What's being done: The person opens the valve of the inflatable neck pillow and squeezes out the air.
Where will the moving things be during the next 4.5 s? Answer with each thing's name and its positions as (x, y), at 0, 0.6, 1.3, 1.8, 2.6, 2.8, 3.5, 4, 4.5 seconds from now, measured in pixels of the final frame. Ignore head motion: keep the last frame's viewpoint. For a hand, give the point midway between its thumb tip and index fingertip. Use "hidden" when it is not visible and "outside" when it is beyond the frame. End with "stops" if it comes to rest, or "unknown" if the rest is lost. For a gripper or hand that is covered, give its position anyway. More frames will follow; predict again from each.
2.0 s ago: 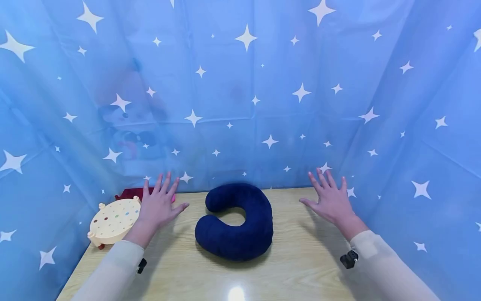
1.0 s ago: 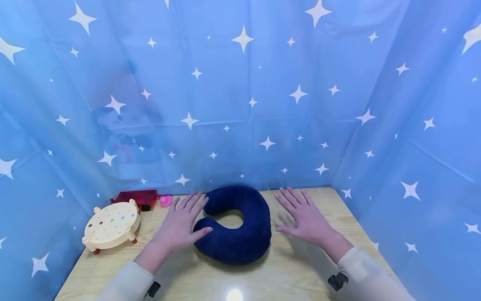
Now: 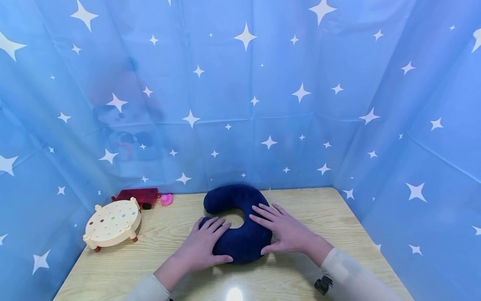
navy blue inflatable neck pillow: (250, 225) (252, 230) (252, 235) (250, 236) (247, 236) stops
left hand: (238, 240) (232, 237) (222, 229) (240, 244) (237, 243) (240, 244) (245, 242) stops
right hand: (262, 235) (256, 241) (247, 251) (245, 249) (260, 244) (255, 245) (266, 243) (287, 248) (289, 247)

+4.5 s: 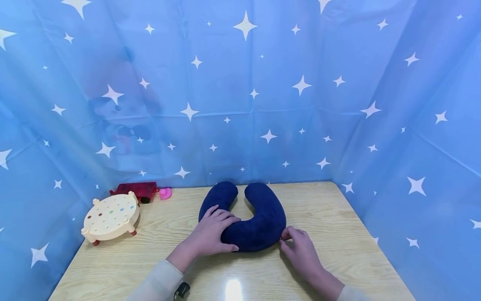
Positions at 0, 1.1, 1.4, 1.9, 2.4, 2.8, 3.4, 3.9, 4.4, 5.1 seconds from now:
left hand: (246, 234) (247, 232) (247, 233) (247, 233) (247, 232) (247, 232) (247, 232) (236, 230) stops
right hand: (288, 241) (286, 247) (281, 251) (273, 253) (267, 256) (264, 257) (257, 257) (258, 256) (258, 254) (250, 254)

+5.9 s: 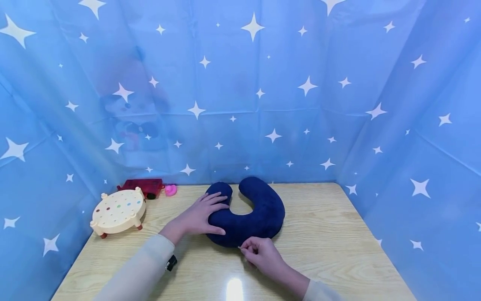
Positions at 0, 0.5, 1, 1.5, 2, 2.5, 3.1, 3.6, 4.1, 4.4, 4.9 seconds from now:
left hand: (233, 220) (233, 220) (233, 220) (233, 220) (233, 220) (233, 220) (233, 220) (233, 221) (235, 220) (248, 234) (250, 233)
right hand: (246, 251) (239, 254) (229, 254) (225, 254) (221, 252) (215, 249) (216, 248) (249, 236) (258, 232) stops

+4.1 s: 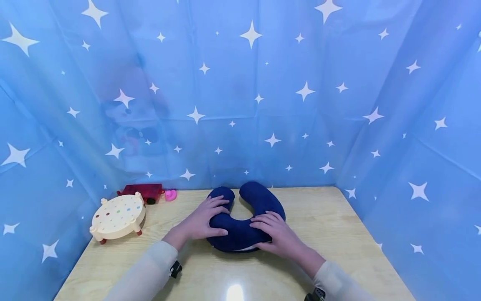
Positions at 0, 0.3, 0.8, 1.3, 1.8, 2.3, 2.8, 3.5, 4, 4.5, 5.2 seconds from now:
left hand: (235, 224) (248, 239) (250, 237) (248, 229) (249, 227) (254, 238) (254, 238) unknown
right hand: (258, 236) (257, 237) (254, 236) (257, 231) (256, 222) (256, 227) (255, 238) stops

